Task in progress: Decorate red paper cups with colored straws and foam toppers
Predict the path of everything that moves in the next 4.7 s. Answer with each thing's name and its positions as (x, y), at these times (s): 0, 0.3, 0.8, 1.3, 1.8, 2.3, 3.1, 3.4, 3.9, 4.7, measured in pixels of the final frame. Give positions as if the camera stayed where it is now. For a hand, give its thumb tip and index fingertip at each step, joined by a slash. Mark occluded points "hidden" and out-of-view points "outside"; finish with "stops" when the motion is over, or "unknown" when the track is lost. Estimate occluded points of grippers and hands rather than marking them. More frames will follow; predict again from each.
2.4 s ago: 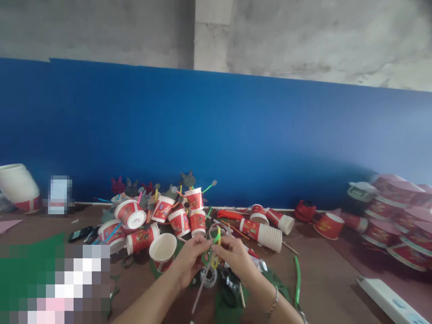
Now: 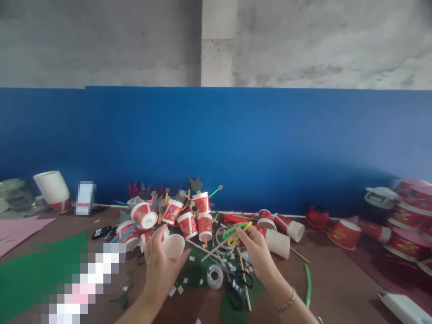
red paper cup: (173, 249) (174, 250) (195, 253) (196, 252) (198, 254) (198, 253) (196, 254) (194, 255) (195, 261) (195, 262)
joined green and yellow straws: (228, 238) (229, 237) (230, 233) (209, 229) (206, 237) (208, 235) (202, 243) (201, 252) (194, 250) hidden
left hand: (185, 246)/(165, 226) (182, 250)/(159, 231) (206, 259)/(195, 244) (205, 263)/(196, 241) (207, 266)/(201, 244) (206, 265)/(201, 242) (205, 267)/(200, 243) (205, 270)/(201, 244) (209, 276)/(204, 249) (211, 279)/(209, 250)
right hand: (236, 226)/(236, 236) (236, 226)/(236, 236) (234, 225)/(234, 235) (211, 225)/(208, 229) (209, 234)/(203, 237) (211, 233)/(206, 237) (205, 245)/(198, 246) (200, 254)/(199, 259) (199, 253)/(195, 258) (205, 258)/(204, 268)

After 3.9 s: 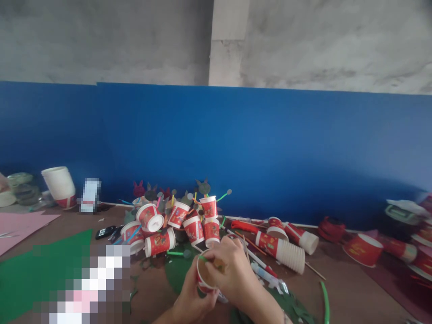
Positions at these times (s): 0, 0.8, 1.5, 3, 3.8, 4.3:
left hand: (219, 289)/(213, 258) (222, 293)/(219, 260) (224, 298)/(220, 271) unknown
right hand: (210, 263)/(205, 269) (215, 269)/(214, 281) (215, 268)/(212, 283) (211, 269)/(206, 279) (215, 272)/(210, 282) (213, 267)/(205, 280)

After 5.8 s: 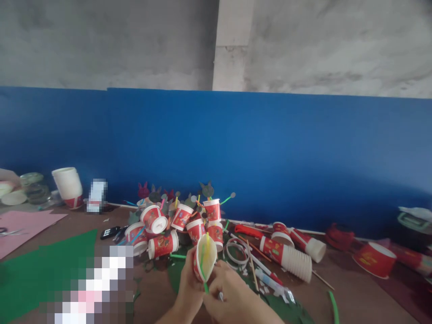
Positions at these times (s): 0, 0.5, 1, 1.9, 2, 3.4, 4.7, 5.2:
red paper cup: (205, 258) (208, 260) (211, 271) (214, 270) (213, 268) (216, 276) stops
joined green and yellow straws: (205, 265) (207, 269) (222, 253) (217, 272) (217, 275) (238, 311) (221, 281) (212, 276)
left hand: (212, 263)/(205, 255) (214, 271)/(205, 249) (211, 282)/(209, 256) (219, 286)/(212, 257) (219, 286)/(212, 256) (215, 292)/(220, 262) (228, 305)/(222, 266) unknown
right hand: (214, 296)/(221, 312) (223, 280)/(231, 304) (221, 262)/(214, 264) (218, 251)/(216, 257) (215, 256)/(216, 267) (228, 259)/(219, 264) (217, 253)/(221, 266) (218, 244)/(221, 255)

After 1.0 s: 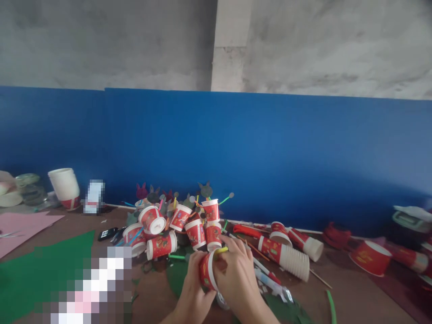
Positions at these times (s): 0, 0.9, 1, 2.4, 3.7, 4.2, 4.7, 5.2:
red paper cup: (209, 271) (213, 269) (211, 268) (214, 276) (217, 277) (215, 274) (213, 272) (213, 271)
joined green and yellow straws: (220, 252) (215, 271) (215, 274) (236, 309) (219, 280) (211, 275) stops
left hand: (210, 282)/(208, 255) (218, 286)/(211, 257) (217, 285)/(211, 256) (213, 291)/(219, 262) (227, 304)/(221, 266) unknown
right hand: (219, 261)/(213, 264) (216, 250)/(214, 256) (214, 256)/(214, 266) (226, 258)/(217, 264) (215, 252)/(220, 265) (216, 244)/(220, 255) (227, 234)/(227, 244) (228, 267)/(219, 267)

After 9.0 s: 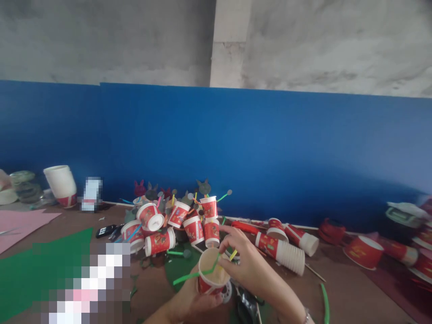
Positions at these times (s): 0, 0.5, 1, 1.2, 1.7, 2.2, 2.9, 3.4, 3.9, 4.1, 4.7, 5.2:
red paper cup: (213, 273) (216, 278) (224, 275) (230, 250) (228, 251) (231, 257) (229, 260) (229, 261) (216, 248) (208, 239) (225, 240) (229, 248)
joined green and yellow straws: (212, 268) (217, 264) (222, 260) (227, 240) (224, 240) (228, 243) (232, 253) (232, 252) (214, 232) (209, 225) (222, 233) (224, 239)
left hand: (223, 298)/(224, 286) (220, 300)/(225, 286) (223, 287)/(230, 270) (217, 243)/(219, 241) (215, 235)/(216, 236) (244, 285)/(231, 235) (240, 278)/(234, 252) (238, 281)/(232, 254) (224, 250)/(221, 241) (209, 236)/(209, 225) (230, 258)/(227, 238) (226, 241)/(231, 240)
right hand: (225, 259)/(222, 257) (226, 261)/(221, 259) (232, 253)/(239, 263) (237, 239)/(245, 249) (235, 239)/(238, 247) (233, 245)/(234, 247) (229, 241)/(229, 247) (231, 244)/(234, 257) (245, 220)/(235, 222) (239, 225)/(238, 225) (237, 223)/(231, 228) (236, 225)/(232, 230)

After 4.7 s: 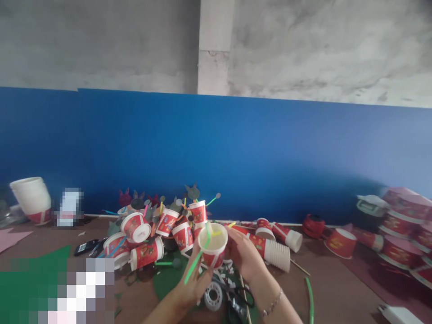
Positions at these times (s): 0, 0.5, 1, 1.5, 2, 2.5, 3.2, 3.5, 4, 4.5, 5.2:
red paper cup: (213, 245) (216, 252) (215, 267) (219, 277) (209, 272) (209, 269) (208, 260) (207, 266) (206, 265) (207, 274) (213, 249)
joined green and yellow straws: (209, 238) (212, 244) (210, 241) (211, 246) (209, 242) (210, 242) (203, 237) (205, 238) (204, 237) (209, 241) (215, 235)
left hand: (217, 263)/(215, 242) (212, 246)/(218, 244) (212, 243)/(220, 240) (216, 249)/(217, 262) (211, 242)/(210, 253) (212, 244)/(210, 240) (204, 233)/(202, 228) (207, 236)/(208, 232) (206, 237)/(204, 227) (212, 246)/(211, 233) (202, 236)/(206, 233)
right hand: (223, 226)/(218, 232) (223, 228)/(220, 234) (219, 233)/(216, 244) (213, 245)/(212, 258) (213, 251)/(211, 257) (213, 251)/(214, 259) (209, 245)/(209, 243) (212, 251)/(215, 255) (211, 245)/(216, 254) (209, 251)/(208, 254) (222, 228)/(220, 231)

